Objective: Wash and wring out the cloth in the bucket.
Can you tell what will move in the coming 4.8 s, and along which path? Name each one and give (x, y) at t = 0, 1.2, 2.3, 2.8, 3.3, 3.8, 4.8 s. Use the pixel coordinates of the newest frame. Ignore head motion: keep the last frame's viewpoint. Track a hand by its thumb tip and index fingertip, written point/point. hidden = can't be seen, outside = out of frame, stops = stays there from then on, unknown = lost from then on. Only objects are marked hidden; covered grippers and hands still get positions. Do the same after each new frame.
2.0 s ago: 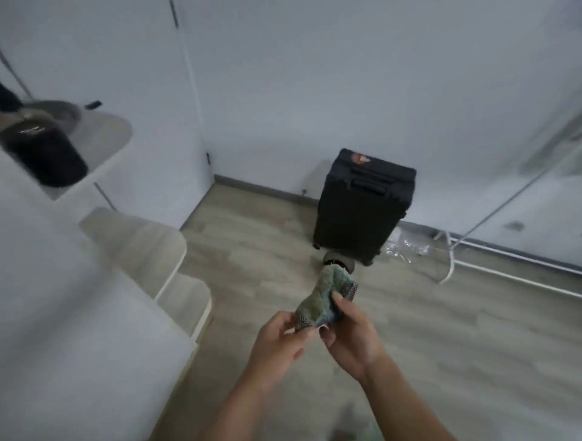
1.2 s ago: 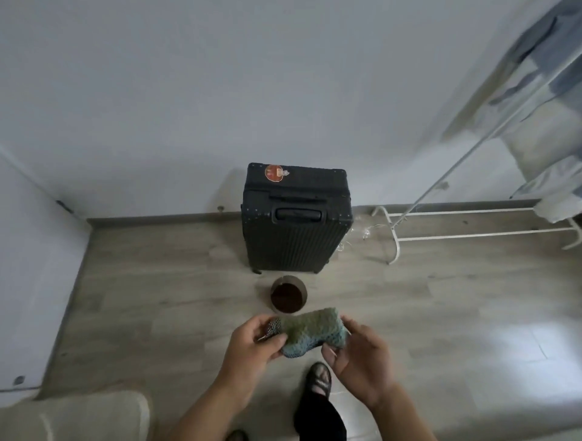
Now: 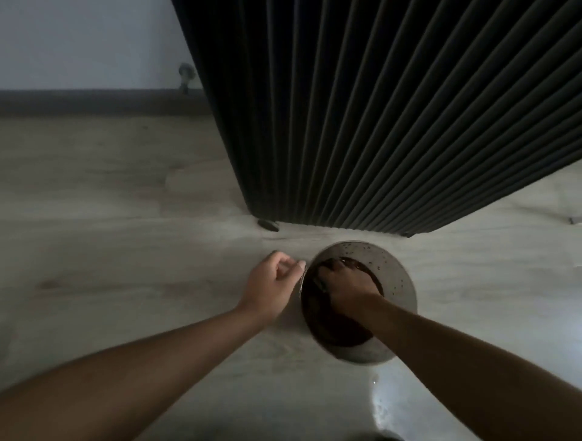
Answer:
blue-green textured cloth: (320, 280) (387, 302) hidden (355, 319) (351, 288) (350, 287) (348, 284)
left hand: (302, 264)/(296, 272) (362, 339)/(372, 291) (333, 307)/(344, 308) (349, 320)/(346, 327) (328, 285)/(336, 278) (330, 263)/(350, 262) (342, 287)/(342, 272)
right hand: (328, 290)/(320, 273) (415, 308)/(407, 291) (351, 255)/(332, 275) (361, 258)/(348, 292) (350, 252)/(333, 272) (339, 311)/(332, 290) (353, 271)/(361, 274)

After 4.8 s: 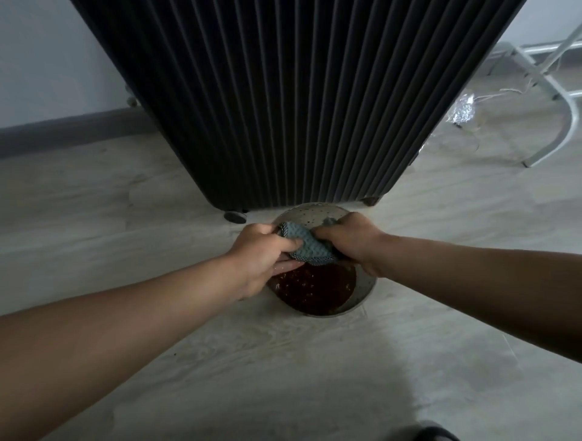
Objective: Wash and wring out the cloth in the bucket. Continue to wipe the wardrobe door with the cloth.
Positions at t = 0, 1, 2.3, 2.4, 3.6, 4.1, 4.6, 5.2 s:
blue-green textured cloth: (307, 244) (308, 251) (333, 263) (330, 270) hidden (317, 235) hidden hidden
left hand: (300, 246)/(300, 234) (299, 253)/(308, 249) (325, 263)/(318, 238) (321, 263)/(313, 236) (302, 251)/(303, 260) (315, 251)/(312, 251) unknown
right hand: (310, 230)/(319, 234) (312, 228)/(308, 234) (305, 284)/(313, 273) (303, 284)/(303, 285) (313, 246)/(317, 239) (321, 239)/(317, 226) unknown

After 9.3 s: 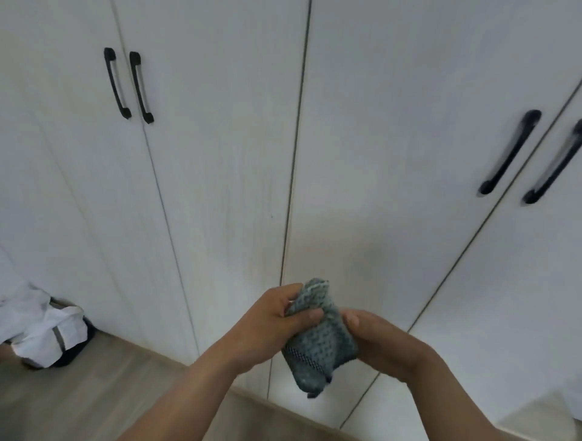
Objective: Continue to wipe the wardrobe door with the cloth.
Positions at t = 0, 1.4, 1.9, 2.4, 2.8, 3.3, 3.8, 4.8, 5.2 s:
blue-green textured cloth: (318, 338) (197, 272) (175, 257) (153, 209) (285, 77) (255, 116) (239, 97) (180, 119) (169, 80)
left hand: (320, 309)/(321, 309) (151, 254)/(159, 262) (182, 242)/(189, 240) (152, 186)/(158, 177) (131, 72)/(122, 42) (150, 78)/(147, 56) (129, 96)/(100, 49) (143, 118)/(113, 64) (143, 119)/(114, 65)
right hand: (331, 311)/(305, 317) (255, 286)/(216, 279) (186, 250)/(185, 226) (170, 199)/(177, 204) (282, 99)/(290, 81) (258, 124)/(264, 110) (244, 106)/(245, 92) (189, 126)/(178, 114) (176, 88)/(172, 80)

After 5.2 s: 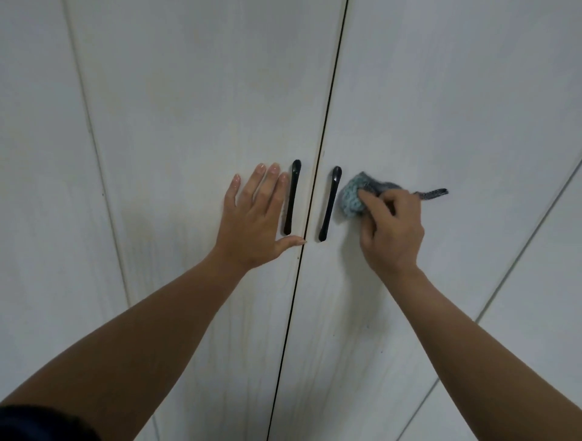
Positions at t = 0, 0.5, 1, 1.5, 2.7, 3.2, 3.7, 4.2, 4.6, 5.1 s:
blue-green textured cloth: (362, 195) (321, 176) (317, 204) (317, 245) (354, 225) (368, 223) (413, 217) (391, 271) (374, 318) (440, 285)
left hand: (303, 233)/(276, 173) (296, 233)/(276, 173) (297, 233)/(277, 173) (295, 245)/(278, 173) (293, 273)/(276, 195) (294, 274)/(277, 194) (294, 283)/(276, 204) (299, 285)/(275, 204) stops
right hand: (376, 205)/(367, 194) (332, 193)/(329, 191) (323, 219)/(322, 215) (326, 247)/(322, 240) (372, 223)/(362, 224) (383, 224)/(375, 220) (426, 225)/(419, 219) (409, 271)/(398, 268) (392, 313)/(381, 313) (456, 292)/(449, 286)

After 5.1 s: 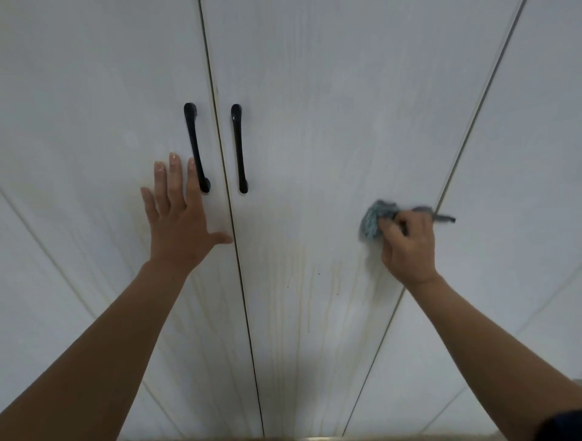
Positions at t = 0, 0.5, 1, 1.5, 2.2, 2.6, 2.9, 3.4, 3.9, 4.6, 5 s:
blue-green textured cloth: (380, 220) (396, 208) (414, 223) (410, 246) (369, 266) (401, 238) (365, 265) (319, 266) (298, 268) (278, 253) (250, 274)
right hand: (395, 224)/(388, 220) (413, 215)/(405, 213) (418, 242)/(417, 226) (416, 269)/(415, 252) (371, 282)/(372, 268) (400, 252)/(403, 238) (366, 272)/(367, 261) (329, 270)/(324, 261) (308, 268)/(302, 262) (287, 254)/(283, 251) (262, 272)/(255, 272)

